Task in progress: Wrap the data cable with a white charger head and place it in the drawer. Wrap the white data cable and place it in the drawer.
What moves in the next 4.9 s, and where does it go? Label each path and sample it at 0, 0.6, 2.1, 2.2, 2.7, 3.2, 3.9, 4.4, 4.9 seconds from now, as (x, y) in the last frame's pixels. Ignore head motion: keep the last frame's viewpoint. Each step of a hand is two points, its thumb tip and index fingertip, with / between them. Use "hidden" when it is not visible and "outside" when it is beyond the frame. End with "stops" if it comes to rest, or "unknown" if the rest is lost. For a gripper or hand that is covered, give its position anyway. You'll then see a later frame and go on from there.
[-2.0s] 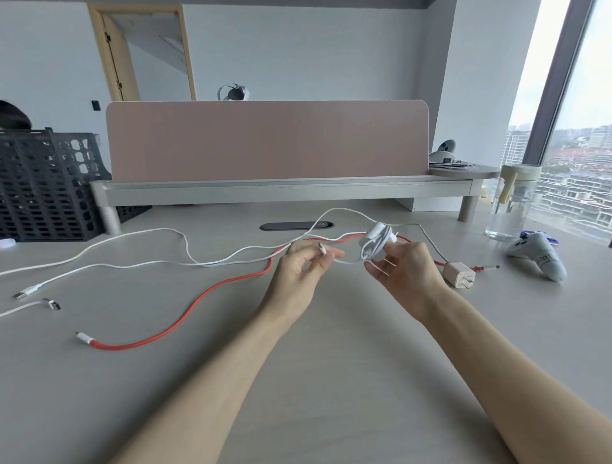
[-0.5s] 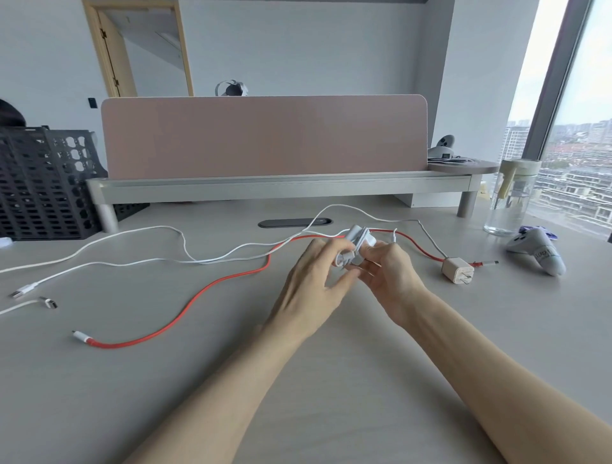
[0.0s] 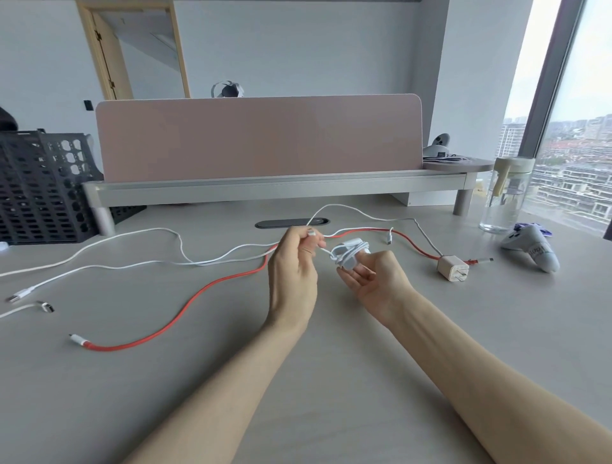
white charger with wrapped white cable: (349, 252) (344, 240) outside outside outside outside outside hidden hidden
left hand: (311, 233)/(322, 240) (277, 239)/(285, 245) outside outside outside outside outside (331, 278)/(338, 278) (282, 257)/(279, 240)
right hand: (355, 259)/(347, 252) (348, 243)/(352, 238) outside outside outside outside outside (388, 279)/(382, 271) (315, 259)/(321, 256)

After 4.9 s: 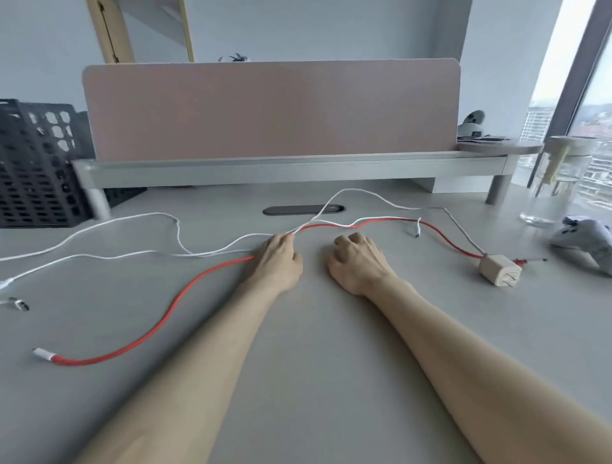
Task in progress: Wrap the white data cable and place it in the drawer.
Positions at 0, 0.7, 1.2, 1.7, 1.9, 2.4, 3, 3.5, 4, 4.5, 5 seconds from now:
white data cable: (196, 255) (196, 255) (195, 257) (178, 291) (275, 263) (262, 294) (316, 263) (356, 301) (338, 301) (370, 296) (341, 300)
left hand: (294, 251)/(291, 231) (264, 263)/(272, 251) (270, 265)/(272, 261) (293, 272)/(301, 266) (242, 278)/(256, 273) (246, 281)/(247, 240) (298, 267)/(312, 272) (329, 279)/(327, 285) (310, 268)/(316, 279) (355, 293)/(340, 298) (316, 260)/(325, 270)
right hand: (332, 254)/(338, 250) (356, 245)/(362, 247) (336, 239)/(332, 220) (324, 263)/(324, 260) (381, 271)/(373, 271) (405, 255)/(413, 275) (361, 233)/(343, 237) (368, 284)/(342, 285) (327, 254)/(348, 308) (355, 253)/(343, 273) (339, 236)/(349, 302)

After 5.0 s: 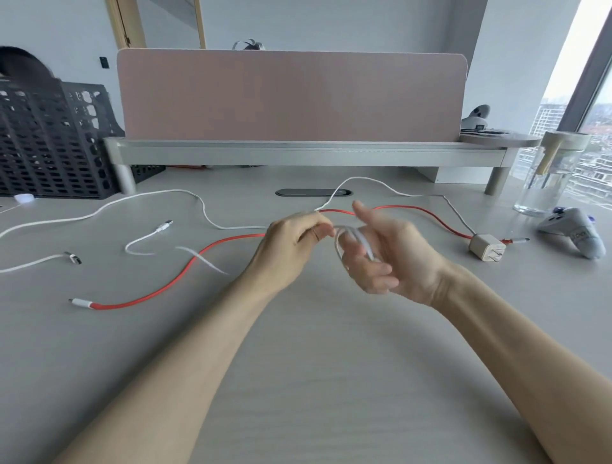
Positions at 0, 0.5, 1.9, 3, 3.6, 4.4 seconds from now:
white data cable: (352, 244) (366, 248) (382, 240) (338, 260) (374, 238) (351, 267)
left hand: (328, 226)/(335, 235) (359, 264)/(338, 268) (362, 264)/(338, 276) (322, 230)/(329, 243) (361, 264)/(349, 268) (354, 253)/(321, 253)
right hand: (350, 202)/(356, 254) (379, 192)/(340, 270) (377, 199)/(355, 216) (340, 242)/(332, 246) (378, 206)/(347, 210) (351, 212)/(332, 281)

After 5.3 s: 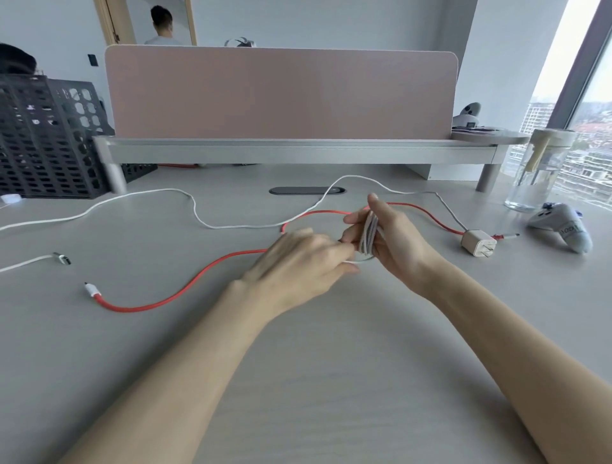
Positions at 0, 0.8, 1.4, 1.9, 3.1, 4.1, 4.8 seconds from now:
white data cable: (368, 235) (353, 260) (347, 262) (330, 253) (338, 252) (337, 240) (329, 244)
left hand: (357, 264)/(338, 263) (346, 222)/(369, 239) (343, 226)/(349, 253) (324, 226)/(328, 248) (322, 233)/(337, 248) (333, 239)/(336, 233) (321, 240)/(320, 230)
right hand: (369, 195)/(345, 225) (345, 216)/(373, 248) (338, 220)/(354, 258) (351, 225)/(364, 255) (343, 245)/(346, 252) (344, 235)/(336, 234) (338, 243)/(333, 244)

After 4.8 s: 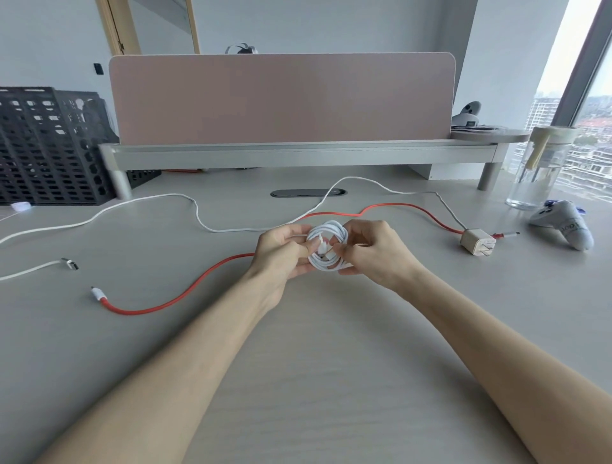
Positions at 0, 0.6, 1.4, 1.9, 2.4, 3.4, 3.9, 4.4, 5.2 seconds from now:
white data cable: (327, 246) (328, 248) (330, 252) (335, 251) (328, 253) (435, 256) outside outside outside
left hand: (319, 242)/(319, 232) (318, 239)/(323, 242) (322, 239)/(326, 237) (313, 241)/(314, 258) (323, 248)/(323, 255) (424, 239)/(431, 238) outside outside outside
right hand: (336, 244)/(331, 246) (334, 247)/(332, 251) (342, 250)/(331, 249) (346, 242)/(351, 253) (334, 244)/(336, 257) (446, 252)/(445, 251) outside outside outside

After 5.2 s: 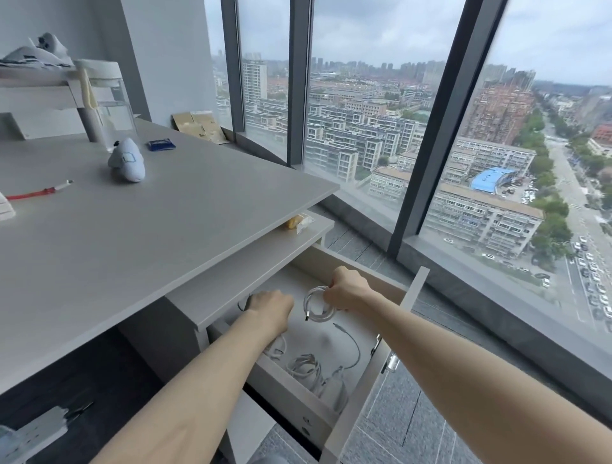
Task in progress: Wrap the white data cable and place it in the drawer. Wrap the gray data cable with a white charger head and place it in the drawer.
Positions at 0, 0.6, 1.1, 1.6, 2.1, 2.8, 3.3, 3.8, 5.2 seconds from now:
white data cable: (319, 304) (286, 320) (287, 327) (287, 327) hidden hidden hidden hidden hidden
white charger with gray cable: (5, 208) (5, 208) (5, 208) (5, 208) (5, 208) (5, 208) outside outside outside
left hand: (274, 313)/(282, 309) (264, 307)/(264, 293) (286, 307)/(284, 314) (205, 207)/(222, 218) outside outside outside outside outside
right hand: (330, 296)/(330, 294) (293, 315)/(301, 314) (324, 296)/(320, 294) (249, 219)/(237, 224) outside outside outside outside outside

